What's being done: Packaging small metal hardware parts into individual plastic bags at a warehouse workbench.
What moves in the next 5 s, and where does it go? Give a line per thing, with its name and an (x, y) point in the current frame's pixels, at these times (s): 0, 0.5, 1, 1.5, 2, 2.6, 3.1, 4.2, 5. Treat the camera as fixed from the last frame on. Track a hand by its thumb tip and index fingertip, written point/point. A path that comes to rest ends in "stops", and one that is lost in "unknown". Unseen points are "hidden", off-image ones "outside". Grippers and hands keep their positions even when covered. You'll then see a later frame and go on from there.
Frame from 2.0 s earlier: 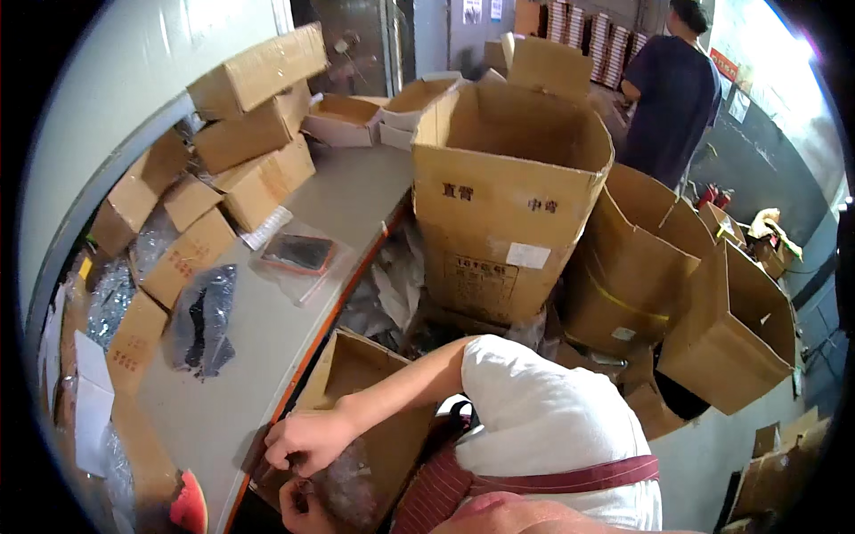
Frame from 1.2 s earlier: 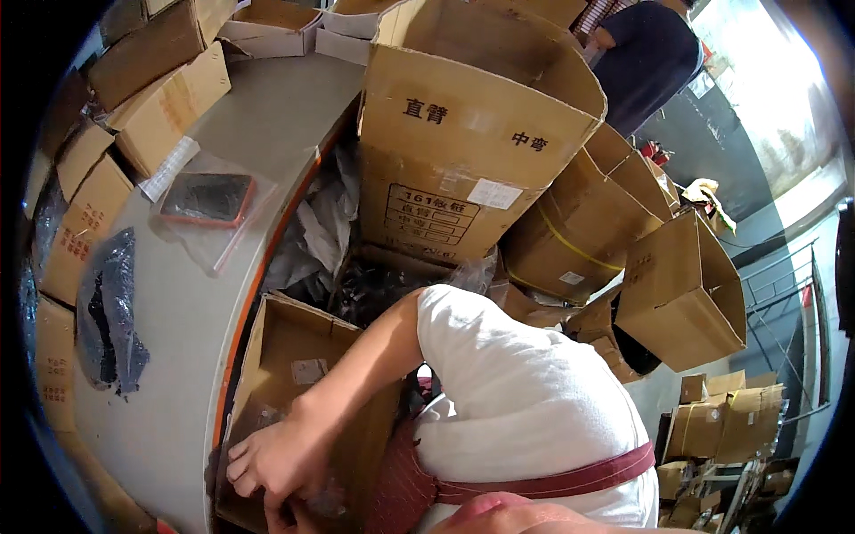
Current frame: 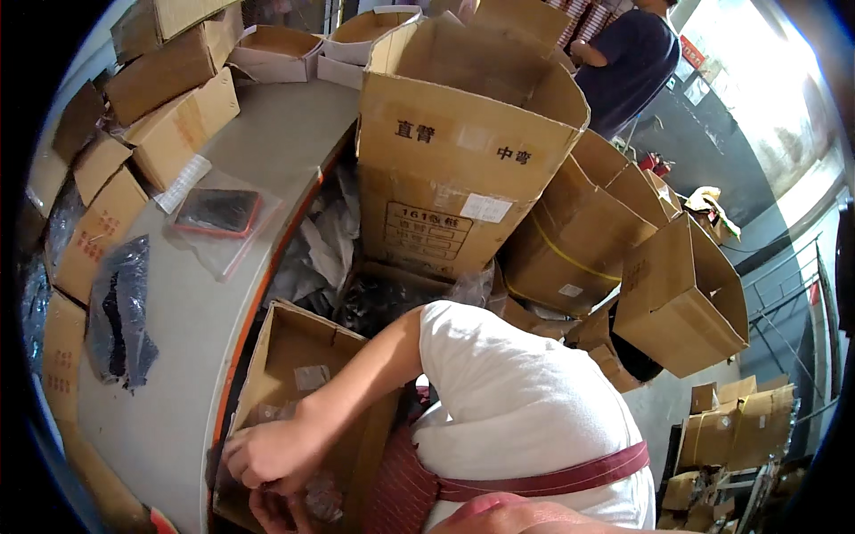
small clear zip bag: hidden (262, 478) (271, 505) (274, 486) (247, 468) (229, 439) (205, 411) (42, 319) hidden
left hand: (275, 497)/(248, 484) (268, 495)/(250, 489) (265, 514)/(264, 512) (252, 493)/(252, 487) (266, 493)/(255, 476) outside/(164, 533) (180, 464)/(177, 455) (357, 428)/(353, 425) (323, 422)/(316, 418)
right hand: (279, 498)/(260, 483) (264, 486)/(252, 476) (291, 511)/(268, 499) (253, 486)/(262, 485) (226, 447)/(240, 445) (244, 456)/(234, 448) (207, 415)/(203, 416) unknown

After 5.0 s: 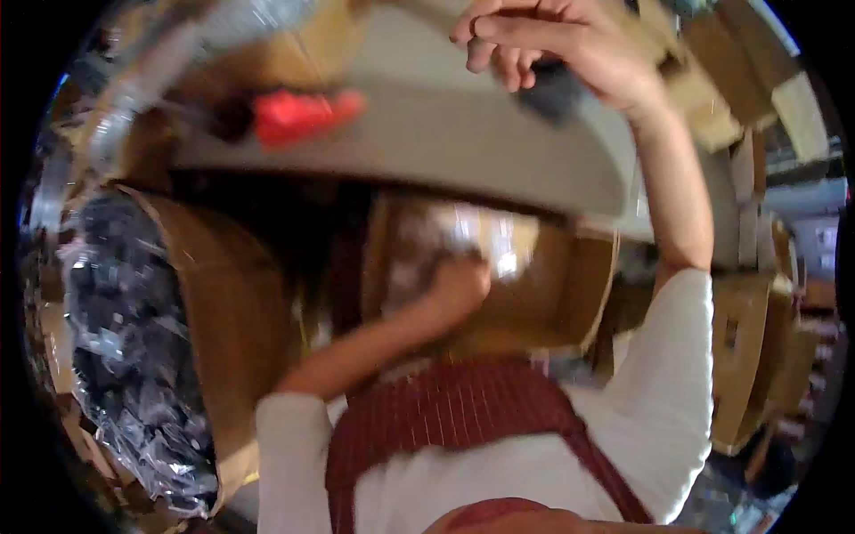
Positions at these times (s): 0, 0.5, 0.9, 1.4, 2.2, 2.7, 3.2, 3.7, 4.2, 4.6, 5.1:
small clear zip bag: hidden (505, 292) (500, 254) (493, 259) (446, 242) (453, 252) (469, 269) (463, 279) (474, 292) (454, 279) (501, 273)
left hand: (478, 282)/(475, 273) (499, 302)/(497, 293) (488, 244)/(487, 251) (482, 267)/(486, 241) (449, 256)/(456, 226) (447, 264)/(454, 241) (465, 266)/(450, 284) (460, 274)/(447, 286) (473, 286)/(464, 295) (476, 275)/(465, 279) (489, 287)/(492, 266)
right hand: (490, 31)/(469, 33) (513, 306)/(498, 258) (515, 256)/(508, 247) (504, 270)/(499, 266) (453, 267)/(449, 247) (455, 283)/(452, 271) (466, 294)/(467, 275) (475, 297)/(472, 296) (478, 308)/(483, 299) (486, 281)/(488, 276) (498, 272)/(507, 231)

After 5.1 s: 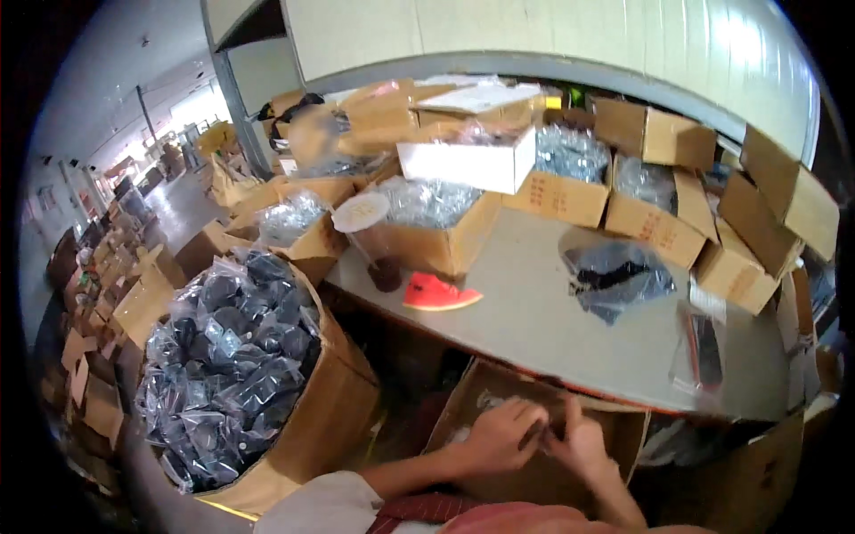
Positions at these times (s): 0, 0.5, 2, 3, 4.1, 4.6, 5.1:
small clear zip bag: (548, 430) (546, 420) (542, 432) (537, 426) (562, 414) (552, 409) (566, 391)
pinch of small black screws: hidden hidden hidden (595, 316) (591, 328) (586, 345) (579, 367)
left hand: (535, 438)/(540, 420) (542, 439)/(547, 408) (542, 441)/(540, 422) (538, 434)/(536, 415) (575, 411)/(570, 400) (564, 403)/(565, 389) (575, 398)/(575, 376)
right hand: (547, 431)/(560, 397) (551, 424)/(566, 385) (611, 317)/(605, 296) (618, 329)/(600, 305) (620, 342)/(596, 315) (608, 332)/(600, 324) (585, 366)/(583, 355)

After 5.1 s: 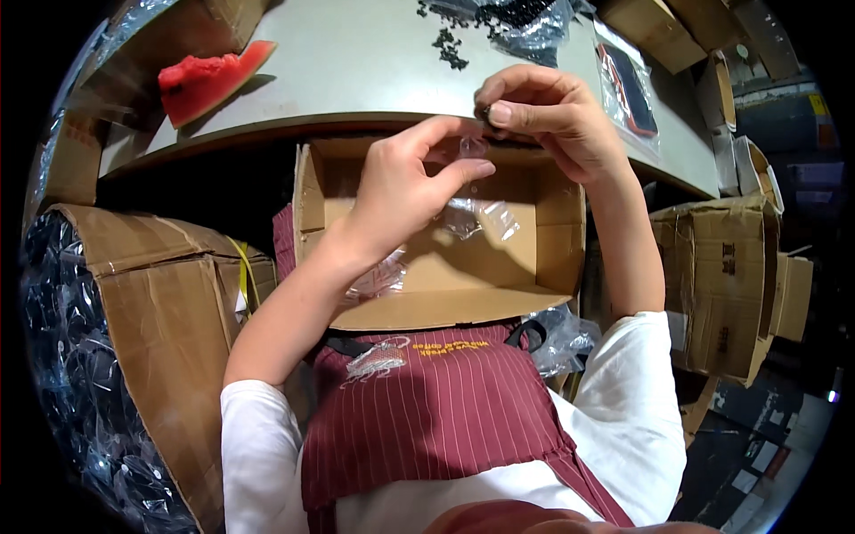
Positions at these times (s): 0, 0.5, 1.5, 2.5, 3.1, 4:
small clear zip bag: (470, 158) (461, 169) (453, 159) (507, 192) (491, 240) hidden
pinch of small black screws: (486, 117) (461, 139) hidden hidden hidden hidden
left hand: (487, 166)/(477, 134) (473, 171)/(464, 139) (465, 159)/(455, 130) (481, 206)/(481, 174) (491, 220)/(482, 220) (505, 147)/(512, 141)
right hand: (498, 114)/(487, 98) (493, 141)/(474, 132) (502, 102)/(500, 91) (537, 176)/(523, 166) (505, 227)/(503, 221) (497, 236)/(491, 225)

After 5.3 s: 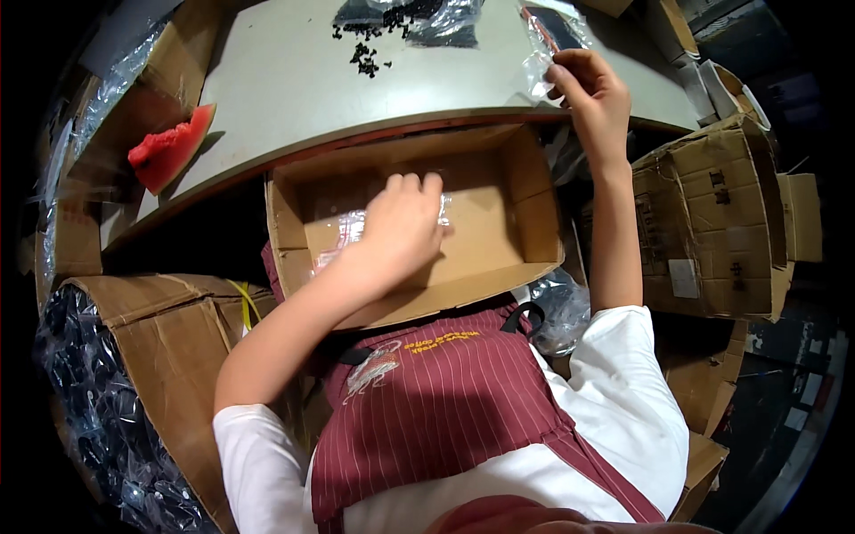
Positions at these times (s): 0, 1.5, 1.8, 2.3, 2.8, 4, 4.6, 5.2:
small clear zip bag: (538, 73) (432, 178) (420, 181) (416, 171) (420, 163) (434, 250) (431, 259) (436, 190)
left hand: (442, 225)/(431, 188) (368, 240)/(331, 217) (331, 202)/(339, 187) (348, 279)/(336, 259) (364, 299)/(343, 266) (434, 236)/(426, 253) (418, 254)/(414, 261) (420, 233)/(413, 218)
right hand: (554, 69)/(554, 59) (444, 178)/(448, 176) (438, 183)/(443, 185) (438, 176)/(440, 173) (447, 173)/(447, 168) (428, 255)/(458, 245) (426, 268)/(448, 255) (446, 203)/(462, 199)

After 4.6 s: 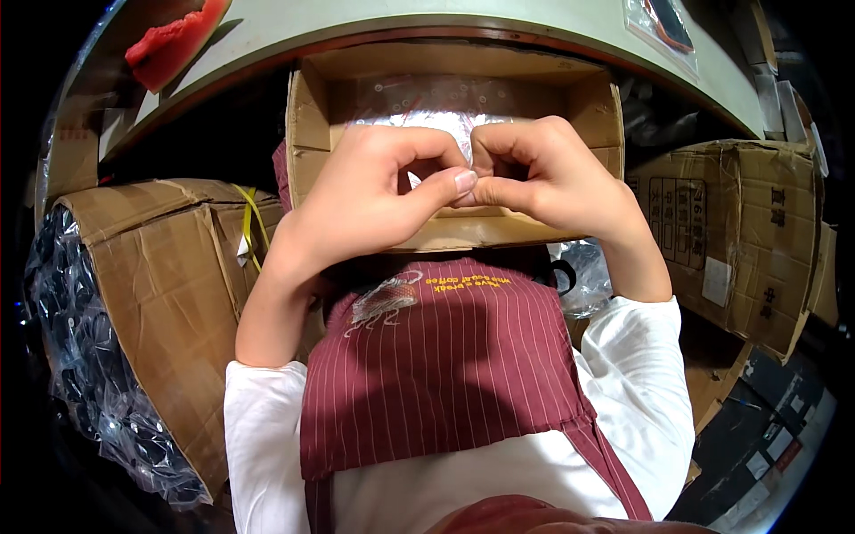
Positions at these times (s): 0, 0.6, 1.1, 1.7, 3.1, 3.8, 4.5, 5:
small clear zip bag: (472, 184) (492, 105) (449, 91) (434, 87) (446, 79) (425, 74) stops
pinch of small black screws: hidden hidden outside outside hidden (439, 6) (420, 13) hidden
left hand: (456, 176)/(448, 184) (462, 152)/(459, 131) (447, 99)/(443, 65) (440, 96)/(432, 76) (456, 84)/(455, 66) (447, 77)/(442, 66) (438, 73)/(434, 61) (423, 92)/(453, 61)
right hand: (462, 194)/(489, 184) (500, 122)/(520, 122) (478, 12)/(486, 11) outside (493, 21)/(466, 0) (463, 1)/outside (448, 11)/outside (454, 59)/(433, 34)

